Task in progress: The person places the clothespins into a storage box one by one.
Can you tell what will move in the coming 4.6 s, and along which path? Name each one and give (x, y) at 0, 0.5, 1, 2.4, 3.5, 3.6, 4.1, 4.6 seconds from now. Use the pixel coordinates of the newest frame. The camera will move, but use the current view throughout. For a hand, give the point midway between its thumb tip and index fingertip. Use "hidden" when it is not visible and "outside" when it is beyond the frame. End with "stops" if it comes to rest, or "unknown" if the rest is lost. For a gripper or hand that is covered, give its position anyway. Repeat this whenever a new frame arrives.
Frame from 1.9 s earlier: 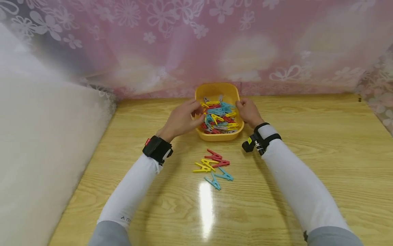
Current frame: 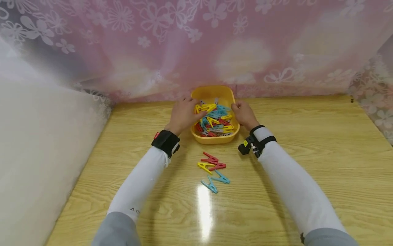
blue clothespin: (210, 186) (210, 186) (210, 186) (208, 169) (210, 113) stops
left hand: (206, 110) (203, 116) (206, 158) (204, 168) (206, 113) (207, 117) (217, 170) (218, 175)

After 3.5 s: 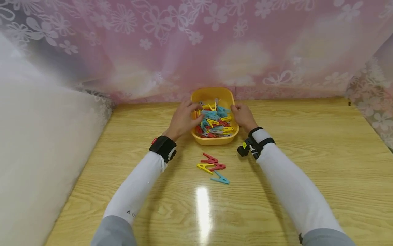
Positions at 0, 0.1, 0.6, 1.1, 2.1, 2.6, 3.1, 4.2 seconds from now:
blue clothespin: (221, 179) (221, 179) (221, 179) (221, 179) (210, 115) stops
left hand: (206, 114) (207, 118) (217, 171) (218, 176) (211, 116) (208, 117) (209, 149) (212, 166)

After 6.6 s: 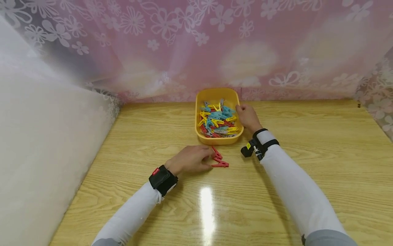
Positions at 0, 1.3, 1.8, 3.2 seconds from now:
left hand: (215, 164) (215, 113) (211, 128) (210, 155)

